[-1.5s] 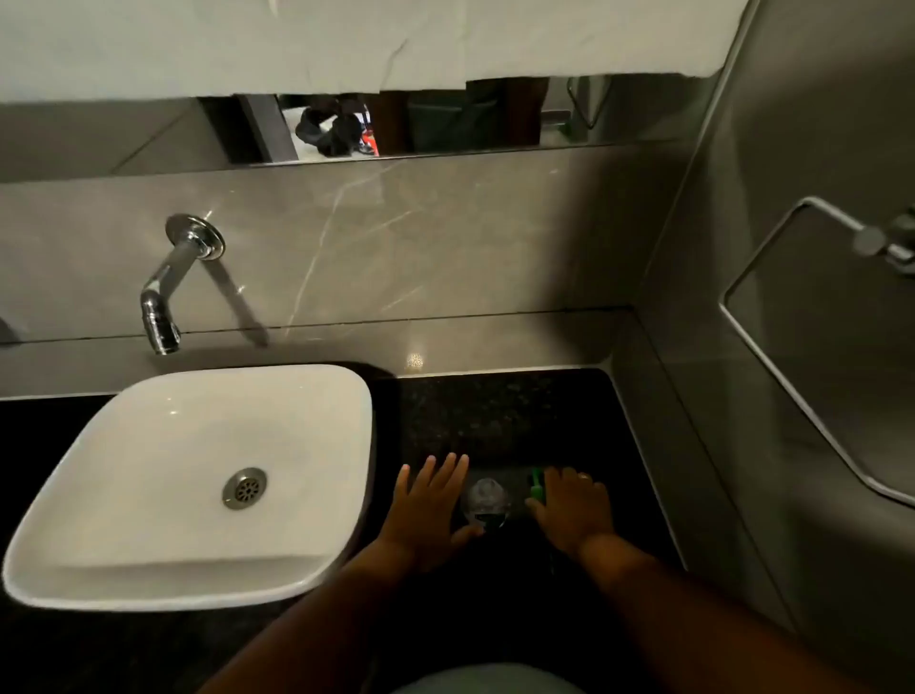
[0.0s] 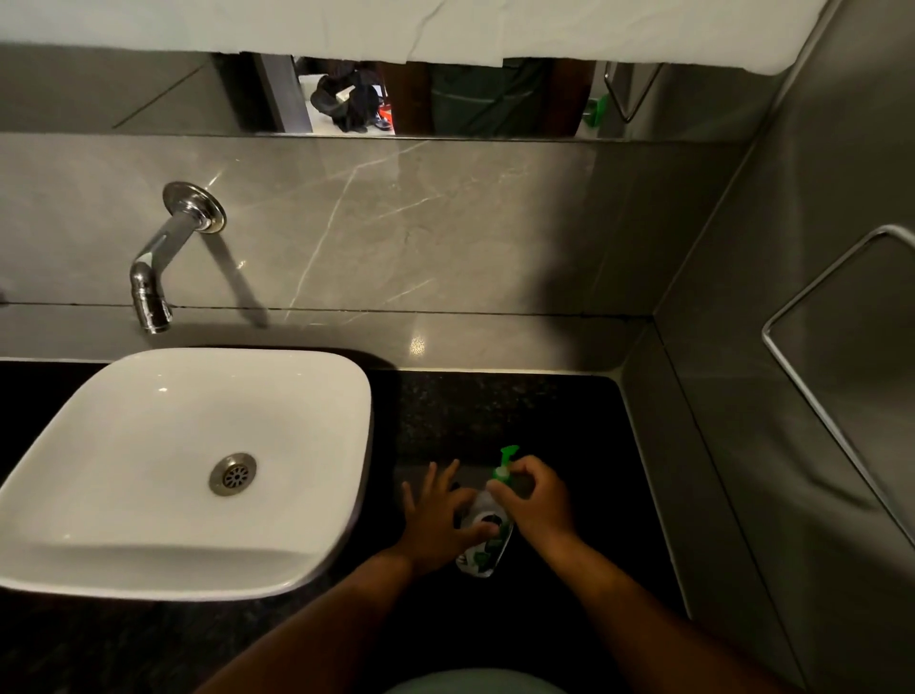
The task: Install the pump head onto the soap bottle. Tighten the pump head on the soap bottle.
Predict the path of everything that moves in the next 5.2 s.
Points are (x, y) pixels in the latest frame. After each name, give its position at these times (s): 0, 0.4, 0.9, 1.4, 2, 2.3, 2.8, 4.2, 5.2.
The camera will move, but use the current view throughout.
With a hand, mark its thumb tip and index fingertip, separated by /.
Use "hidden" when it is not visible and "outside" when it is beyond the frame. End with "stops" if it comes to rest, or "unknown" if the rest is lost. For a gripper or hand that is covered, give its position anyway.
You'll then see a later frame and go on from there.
green pump head: (505, 464) (502, 464) (492, 463) (499, 462) (491, 463) (483, 455) (485, 446) (473, 483) (481, 490)
clear soap bottle: (485, 534) (485, 527) (484, 526) (484, 527) (484, 522) (481, 514) (483, 509) (473, 499) (476, 503)
left hand: (497, 524)/(481, 494) (495, 522)/(482, 494) (492, 521)/(479, 488) (493, 521)/(478, 486) (489, 516)/(473, 482) (487, 502)/(468, 477) (489, 499)/(469, 469) (484, 517)/(467, 474) (484, 519)/(465, 476)
right hand: (489, 482)/(504, 476) (493, 486)/(521, 445) (477, 486)/(520, 440) (479, 481)/(517, 440) (477, 485)/(511, 444) (484, 472)/(504, 436) (470, 468)/(501, 431) (477, 498)/(466, 464) (498, 485)/(454, 474)

